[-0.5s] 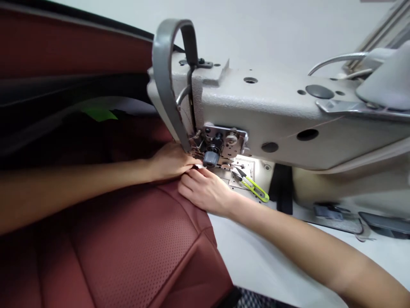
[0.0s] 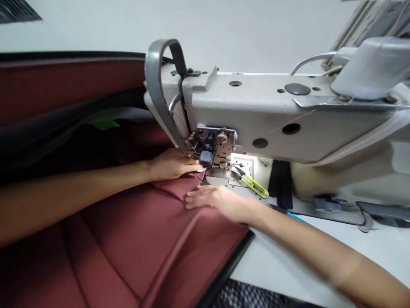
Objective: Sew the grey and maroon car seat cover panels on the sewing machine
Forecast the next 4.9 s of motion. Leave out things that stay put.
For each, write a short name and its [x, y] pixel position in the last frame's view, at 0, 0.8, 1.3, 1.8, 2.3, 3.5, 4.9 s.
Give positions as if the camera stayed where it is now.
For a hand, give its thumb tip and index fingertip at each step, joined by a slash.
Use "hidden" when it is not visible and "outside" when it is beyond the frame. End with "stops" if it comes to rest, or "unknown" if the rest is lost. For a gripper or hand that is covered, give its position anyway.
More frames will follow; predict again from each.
grey and maroon car seat cover: [125, 205] [130, 191] [130, 186] [125, 184] [125, 185] [117, 173] [118, 165]
left hand: [195, 168]/[200, 170] [193, 171]/[195, 171] [196, 174]/[201, 175] [190, 172]/[199, 174] [192, 174]/[201, 174] [191, 179]/[196, 182] [194, 174]/[197, 181]
right hand: [196, 205]/[186, 208] [197, 207]/[193, 209] [199, 203]/[200, 204] [204, 204]/[194, 197] [209, 195]/[198, 191] [160, 262]/[152, 232] [131, 242]/[130, 219]

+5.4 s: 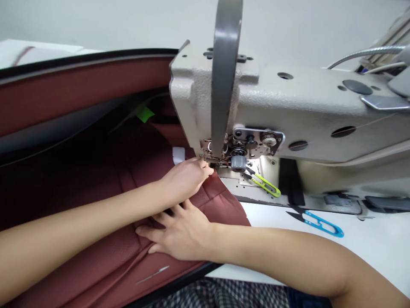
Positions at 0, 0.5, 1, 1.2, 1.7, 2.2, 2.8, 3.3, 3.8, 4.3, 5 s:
grey and maroon car seat cover: [112, 171] [115, 171] [102, 166] [108, 173] [116, 164] [114, 166] [116, 155] [128, 140] [125, 136] [134, 133] [136, 135]
right hand: [144, 254]/[136, 228] [139, 235]/[137, 208] [140, 229]/[138, 208] [151, 268]/[147, 233] [149, 249]/[147, 225] [164, 293]/[146, 261] [146, 250]/[132, 237] unknown

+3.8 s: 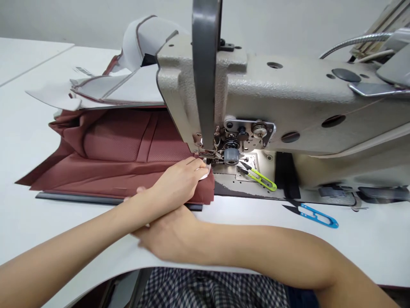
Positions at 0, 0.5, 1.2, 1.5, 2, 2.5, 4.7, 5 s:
grey and maroon car seat cover: [119, 133] [127, 130] [129, 132] [130, 129] [124, 128] [124, 115] hidden hidden
left hand: [193, 176]/[206, 176] [190, 182]/[198, 186] [197, 176]/[205, 175] [198, 176]/[203, 180] [193, 180]/[207, 177] [197, 168]/[206, 166] unknown
right hand: [142, 240]/[132, 225] [139, 243]/[151, 215] unknown

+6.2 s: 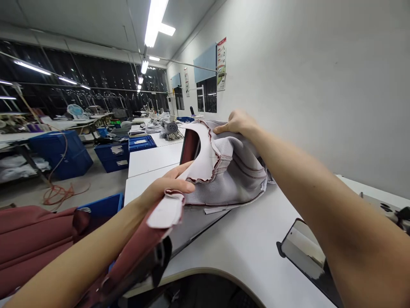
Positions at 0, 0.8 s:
left hand: [196, 187]/[211, 169] [218, 177]/[218, 172]
right hand: [214, 132]/[230, 126] [220, 134]/[237, 131]

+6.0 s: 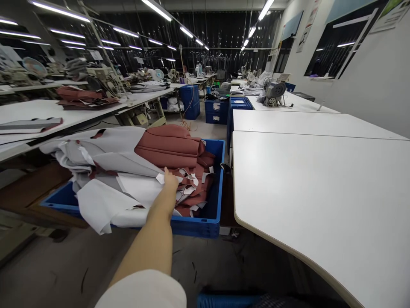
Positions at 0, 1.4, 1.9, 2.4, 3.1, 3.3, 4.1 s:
grey and maroon car seat cover: [128, 152] outside outside outside outside outside outside
left hand: [184, 175]/[181, 171] [328, 178]/[314, 181] outside outside outside outside unknown

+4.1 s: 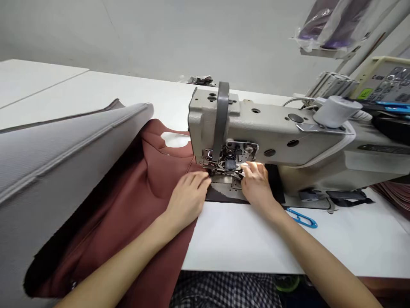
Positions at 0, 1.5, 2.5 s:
grey and maroon car seat cover: [96, 201] [135, 177] [140, 169]
left hand: [204, 189]/[211, 181] [226, 191]/[228, 189] [221, 195]/[211, 204]
right hand: [248, 177]/[241, 168] [253, 177]/[243, 179] [251, 179]/[244, 182]

